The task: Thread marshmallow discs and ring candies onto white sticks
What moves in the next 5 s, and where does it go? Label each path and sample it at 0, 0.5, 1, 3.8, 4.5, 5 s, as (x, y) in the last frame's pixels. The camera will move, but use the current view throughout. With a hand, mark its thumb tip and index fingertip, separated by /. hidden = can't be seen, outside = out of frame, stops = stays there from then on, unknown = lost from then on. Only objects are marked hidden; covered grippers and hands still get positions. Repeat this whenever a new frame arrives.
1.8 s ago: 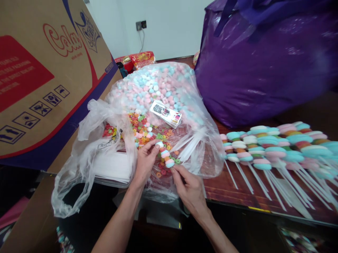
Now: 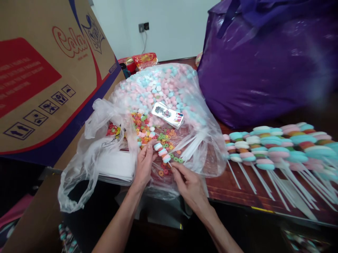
white stick threaded with marshmallows and ring candies: (163, 153) (164, 154) (169, 158) hidden hidden hidden
left hand: (150, 145)/(156, 140) (155, 147)/(158, 142) (163, 152)/(166, 148) (164, 157)/(168, 152) (157, 150)/(160, 145) (158, 149)/(162, 143)
right hand: (173, 169)/(168, 165) (175, 169)/(170, 169) (176, 169)/(171, 172) (235, 227)/(232, 213) (183, 145)/(184, 143) (191, 147)/(190, 144)

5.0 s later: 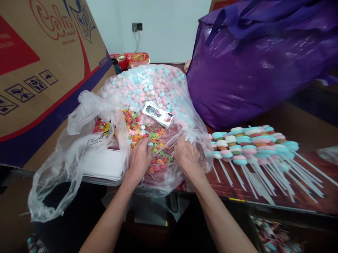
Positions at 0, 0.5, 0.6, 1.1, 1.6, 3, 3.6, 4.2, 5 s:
white candy skewer stick: hidden hidden hidden (176, 155) (179, 159) (173, 160) (172, 162) (162, 162) (184, 161)
blue and white marshmallow disc: hidden hidden hidden hidden hidden (154, 143) (155, 148) (154, 149) (181, 156)
left hand: (149, 146)/(152, 141) (153, 135)/(158, 135) (153, 136)/(158, 136) (142, 132)/(147, 130) (146, 130)/(150, 127) (153, 139)/(152, 139) (155, 149)/(156, 146) (155, 148)/(155, 147) (161, 154)/(168, 153)
right hand: (180, 145)/(179, 142) (187, 147)/(188, 138) (190, 156)/(190, 146) (177, 165)/(175, 160) (182, 165)/(183, 173) (180, 166)/(177, 174) (178, 169)/(177, 177) (167, 166)/(160, 167) (184, 164)/(178, 166)

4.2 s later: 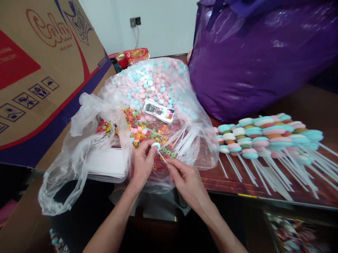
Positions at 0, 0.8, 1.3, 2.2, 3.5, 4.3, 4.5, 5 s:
white candy skewer stick: (164, 159) (187, 157) (186, 161) (184, 164) (179, 161) (177, 154) (174, 157) (173, 158)
blue and white marshmallow disc: (156, 146) (183, 152) (182, 155) (180, 158) (176, 157) (177, 155) (174, 157) (173, 158)
green ring candy: hidden hidden hidden (171, 155) (170, 149) (174, 151) (170, 153) (170, 153)
left hand: (156, 146)/(157, 145) (163, 151)/(170, 150) (163, 150)/(168, 153) (166, 156)/(172, 155) (171, 150)/(170, 146) (151, 136)/(155, 135) (143, 134)/(147, 130) (144, 131)/(147, 131)
right hand: (169, 164)/(162, 165) (186, 161)/(181, 162) (187, 164)/(183, 167) (187, 168)/(182, 171) (185, 167)/(178, 167) (180, 160)/(179, 168) (178, 162)/(177, 169) (178, 163)/(175, 169)

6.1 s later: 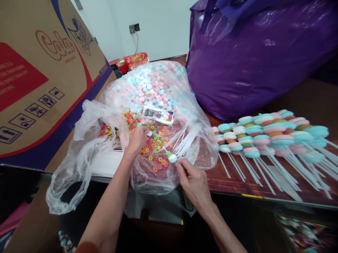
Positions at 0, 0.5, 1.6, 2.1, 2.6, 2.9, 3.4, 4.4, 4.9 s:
white candy skewer stick: (172, 158) (174, 156) (176, 155) (177, 156) (176, 156) (176, 156) (174, 157) (166, 161) (168, 158)
blue and white marshmallow disc: (173, 159) (174, 157) (177, 156) (177, 156) (176, 156) (176, 156) (175, 158) (166, 162) (168, 158)
pink and blue marshmallow disc: (149, 134) (153, 134) (167, 153) (165, 148) (165, 150) (166, 149) (159, 147) (159, 150) (165, 152)
left hand: (146, 132)/(149, 137) (153, 136)/(156, 136) (167, 153)/(172, 155) (164, 149)/(169, 149) (163, 153)/(168, 151) (167, 154)/(172, 157) (162, 148)/(160, 142) (161, 152)/(160, 150) (164, 152)/(167, 150)
right hand: (178, 163)/(175, 168) (180, 163)/(176, 167) (182, 162)/(178, 168) (181, 162)/(178, 168) (181, 162)/(177, 168) (181, 162)/(178, 167) (179, 164)/(176, 168) (170, 166)/(172, 177) (171, 160)/(173, 171)

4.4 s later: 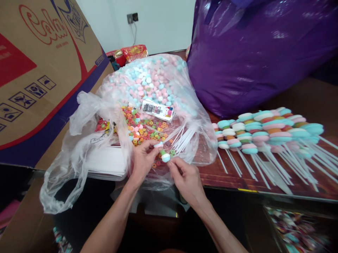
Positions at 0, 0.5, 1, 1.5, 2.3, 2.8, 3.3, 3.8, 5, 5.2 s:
white candy skewer stick: (166, 157) (168, 154) (177, 149) (169, 149) (169, 151) (171, 151) (168, 155) (169, 151) stops
blue and white marshmallow disc: (166, 158) (168, 154) (178, 152) (171, 151) (171, 154) (173, 154) (170, 157) (171, 154) stops
green ring candy: (163, 153) (170, 150) (176, 148) (168, 148) (168, 150) (169, 150) (167, 154) (168, 151) stops
pink and blue marshmallow disc: (158, 145) (165, 148) (174, 144) (165, 143) (164, 146) (166, 146) (163, 150) (165, 148) stops
orange ring candy: hidden hidden hidden (159, 138) (161, 140) (159, 144) (160, 145) stops
left hand: (161, 148)/(159, 146) (164, 148)/(167, 146) (160, 138)/(165, 139) (161, 137)/(159, 135) (158, 142)/(161, 137) (157, 145)/(161, 141) (164, 143)/(163, 144) (160, 135)/(161, 144) (135, 131)/(139, 130) (139, 132)/(141, 132)
right hand: (170, 163)/(172, 173) (171, 156)/(173, 167) (183, 158)/(180, 165) (177, 158)/(171, 157) (179, 160)/(173, 162) (180, 161)/(175, 163) (177, 163)/(174, 168) (175, 158)/(173, 165) stops

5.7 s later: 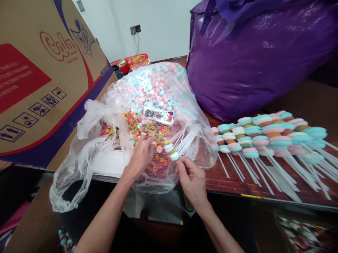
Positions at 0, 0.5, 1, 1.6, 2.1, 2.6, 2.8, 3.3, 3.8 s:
white candy skewer stick: (172, 153) (176, 151) (177, 151) (170, 157) (167, 158) (165, 158) (165, 157) (164, 157) (289, 138)
blue and white marshmallow disc: (174, 156) (178, 155) (178, 155) (173, 160) (171, 162) (168, 162) (168, 161) (166, 160) hidden
green ring candy: (172, 152) (176, 151) (176, 151) (170, 156) (167, 158) (165, 159) (165, 157) hidden hidden
pink and blue marshmallow disc: (169, 148) (174, 146) (173, 146) (166, 152) (164, 154) (162, 155) (162, 154) (163, 155) hidden
orange ring candy: (167, 143) (172, 141) (172, 141) (163, 147) (161, 149) (160, 151) (160, 150) hidden hidden
pink marshmallow disc: (153, 143) (164, 149) (161, 146) (158, 144) (156, 144) (156, 146) (158, 146) (162, 150) hidden
left hand: (154, 143)/(158, 142) (161, 150)/(167, 146) (164, 153)/(169, 149) (159, 145)/(158, 140) (158, 145)/(156, 139) (158, 146)/(158, 141) (158, 147)/(160, 143) (163, 151)/(165, 146) (155, 148)/(154, 143)
right hand: (178, 161)/(177, 169) (181, 161)/(179, 166) (181, 160)/(179, 168) (177, 165)/(174, 170) (175, 167)/(172, 171) (173, 166)/(170, 171) (172, 166)/(169, 172) (173, 164)/(170, 172) (293, 148)/(274, 149)

